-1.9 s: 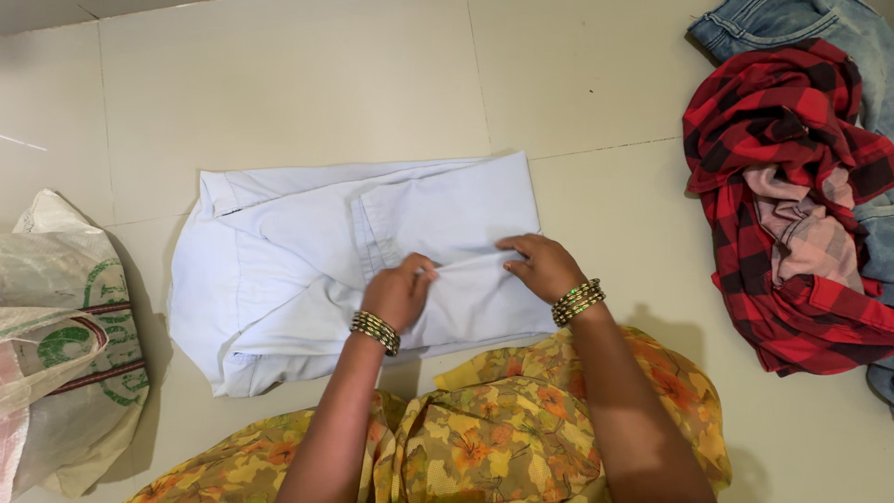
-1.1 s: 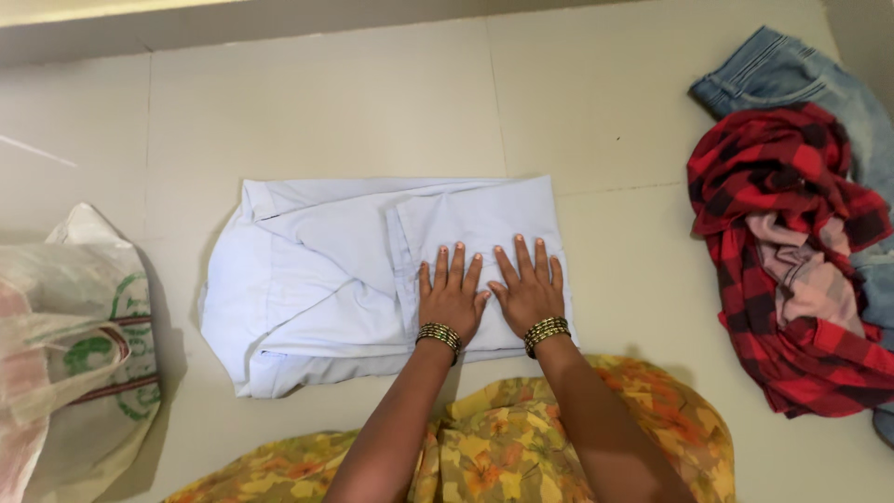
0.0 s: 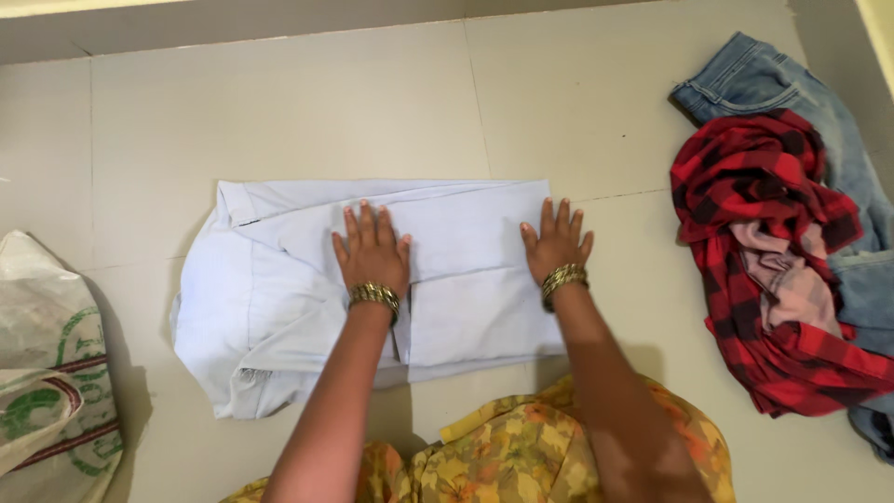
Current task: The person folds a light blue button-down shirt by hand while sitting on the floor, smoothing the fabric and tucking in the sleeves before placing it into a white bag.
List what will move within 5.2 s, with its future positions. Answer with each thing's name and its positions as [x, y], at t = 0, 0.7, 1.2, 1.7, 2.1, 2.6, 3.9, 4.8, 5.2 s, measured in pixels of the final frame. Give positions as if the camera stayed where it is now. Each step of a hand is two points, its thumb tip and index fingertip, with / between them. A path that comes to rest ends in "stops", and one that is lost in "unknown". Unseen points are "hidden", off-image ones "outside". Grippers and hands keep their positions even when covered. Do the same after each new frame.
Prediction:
light blue button-down shirt: [377, 288] [377, 288] [377, 288] [377, 288] [388, 295] [390, 288] [437, 297] [413, 279] [440, 305]
left hand: [406, 237]/[380, 206] [415, 340]/[392, 299] [410, 388]/[400, 344] [420, 391]/[416, 363] [420, 385]/[417, 352] [420, 378]/[419, 349] [300, 321]/[270, 304] [391, 346]/[383, 356] [336, 320]/[341, 319]
right hand: [524, 226]/[550, 202] [555, 299]/[590, 271] [584, 307]/[589, 306] [481, 358]/[485, 346] [453, 354]/[453, 337] [460, 331]/[459, 320] [585, 263]/[588, 241] [462, 350]/[450, 328] [449, 375]/[452, 350]

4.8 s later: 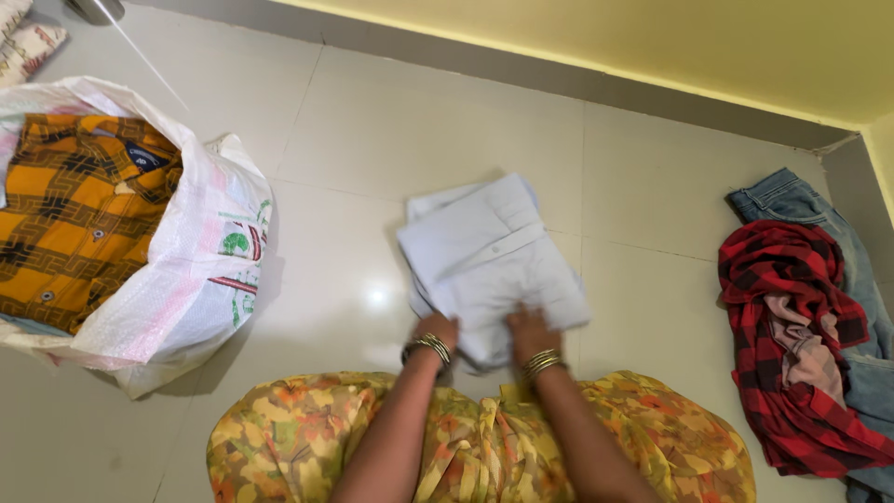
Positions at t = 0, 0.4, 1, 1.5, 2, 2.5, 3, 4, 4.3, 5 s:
light blue button-down shirt: [492, 268] [513, 289] [529, 292] [512, 302] [506, 293] [505, 291] [507, 294] [505, 292] [504, 290] [504, 281]
left hand: [461, 315]/[446, 326] [427, 281]/[428, 283] [444, 324]/[428, 321] [425, 307]/[422, 309] [441, 314]/[422, 327] [437, 298]/[427, 308] [461, 305]/[457, 299] [480, 322]/[483, 318] [486, 323]/[489, 310] [523, 322]/[503, 327]
right hand: [517, 332]/[508, 315] [514, 338]/[521, 318] [518, 297]/[515, 288] [585, 317]/[582, 310] [594, 315]/[595, 335] [573, 314]/[578, 328] [569, 315]/[572, 308] [492, 331]/[501, 320] [512, 324]/[519, 330] [520, 357]/[529, 331]

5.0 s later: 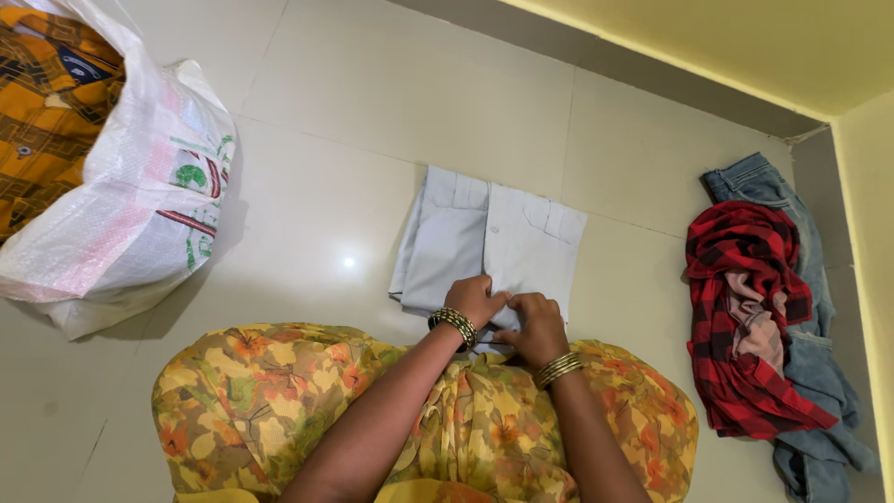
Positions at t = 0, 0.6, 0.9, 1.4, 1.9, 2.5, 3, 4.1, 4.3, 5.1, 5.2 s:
left hand: [505, 298]/[484, 301] [492, 311]/[501, 292] [489, 320]/[490, 305] [501, 317]/[504, 311] [498, 318]/[499, 310] [498, 326]/[508, 309] [480, 329]/[475, 315] [411, 285]/[388, 269] [467, 308]/[475, 281] [467, 287]/[466, 280] [489, 278]/[491, 260]
right hand: [499, 333]/[511, 308] [515, 311]/[515, 309] [518, 312]/[518, 310] [520, 307]/[520, 305] [526, 306]/[525, 304] [535, 304]/[534, 302] [521, 317]/[522, 315] [537, 306]/[570, 287] [519, 329]/[557, 279] [559, 310]/[553, 291] [535, 284]/[530, 270]

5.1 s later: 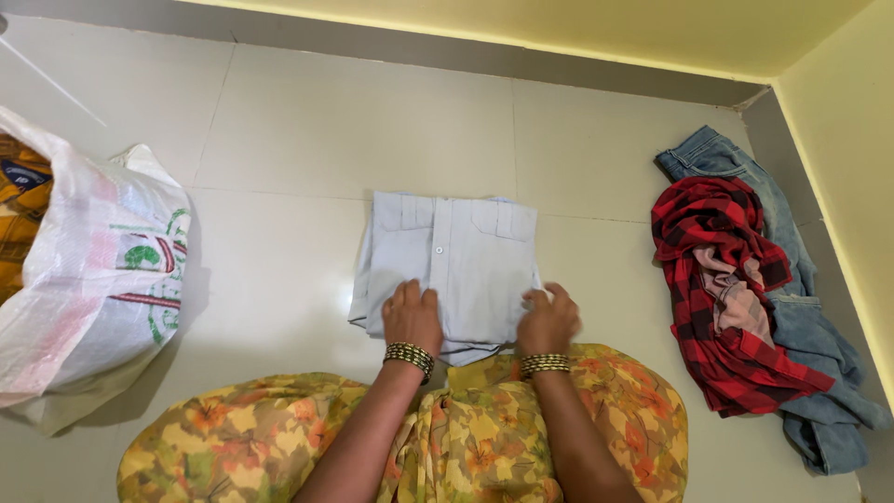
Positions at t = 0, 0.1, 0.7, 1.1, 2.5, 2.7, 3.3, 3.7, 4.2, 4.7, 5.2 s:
left hand: [433, 307]/[433, 300] [452, 294]/[452, 277] [428, 283]/[397, 256] [445, 272]/[422, 241] [412, 253]/[387, 227] [446, 281]/[427, 252] [414, 296]/[387, 270] [456, 296]/[438, 265] [426, 254]/[400, 227] [440, 251]/[418, 222] [394, 281]/[373, 255]
right hand: [526, 314]/[519, 296] [499, 292]/[493, 279] [488, 280]/[520, 263] [454, 273]/[468, 245] [514, 252]/[545, 239] [453, 288]/[464, 260] [500, 291]/[524, 272] [455, 301]/[457, 273] [478, 255]/[501, 234] [457, 248]/[479, 222] [524, 280]/[548, 262]

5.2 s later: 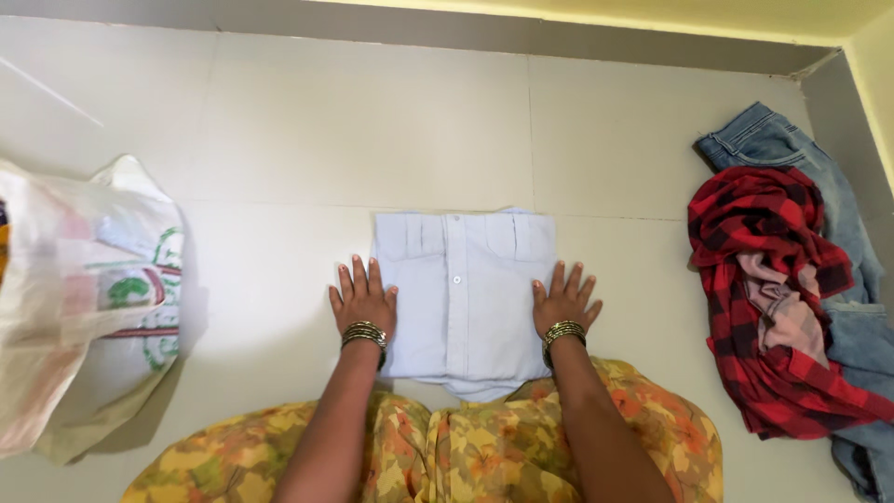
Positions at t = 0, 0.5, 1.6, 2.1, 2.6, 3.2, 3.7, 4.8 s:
light blue button-down shirt: [464, 299] [464, 299] [470, 305] [464, 312] [480, 329] [446, 296] [440, 285] [440, 286]
left hand: [394, 284]/[371, 255] [435, 339]/[421, 298] [413, 311]/[408, 308] [420, 320]/[419, 318] [366, 270]/[380, 267] [424, 317]/[425, 299] [426, 286]/[411, 251] [422, 270]/[417, 268]
right hand: [535, 279]/[561, 257] [491, 328]/[510, 295] [449, 387]/[482, 320] [535, 350]/[522, 332] [543, 232]/[535, 207] [514, 338]/[518, 320] [476, 282]/[493, 278] [477, 292]/[479, 270]

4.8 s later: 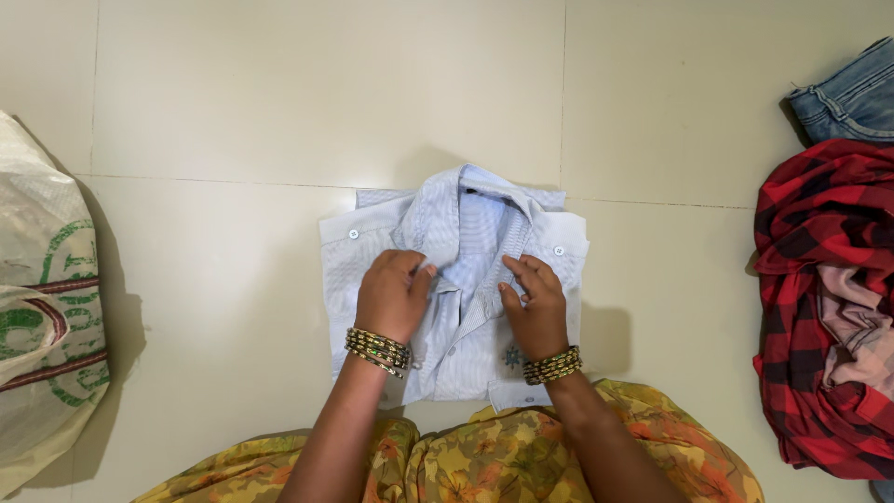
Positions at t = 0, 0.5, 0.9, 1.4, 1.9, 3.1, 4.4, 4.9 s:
left hand: [429, 268]/[423, 263] [418, 265]/[390, 237] [438, 287]/[457, 270] [457, 282]/[449, 264] [451, 287]/[457, 270] [465, 304]/[461, 301] [463, 300]/[465, 294] [464, 300]/[467, 296]
right hand: [502, 288]/[506, 260] [507, 285]/[515, 251] [503, 293]/[521, 278] [490, 297]/[509, 288] [490, 301]/[494, 308] [479, 309]/[485, 306] [478, 309]/[477, 309] [478, 310]/[480, 312]

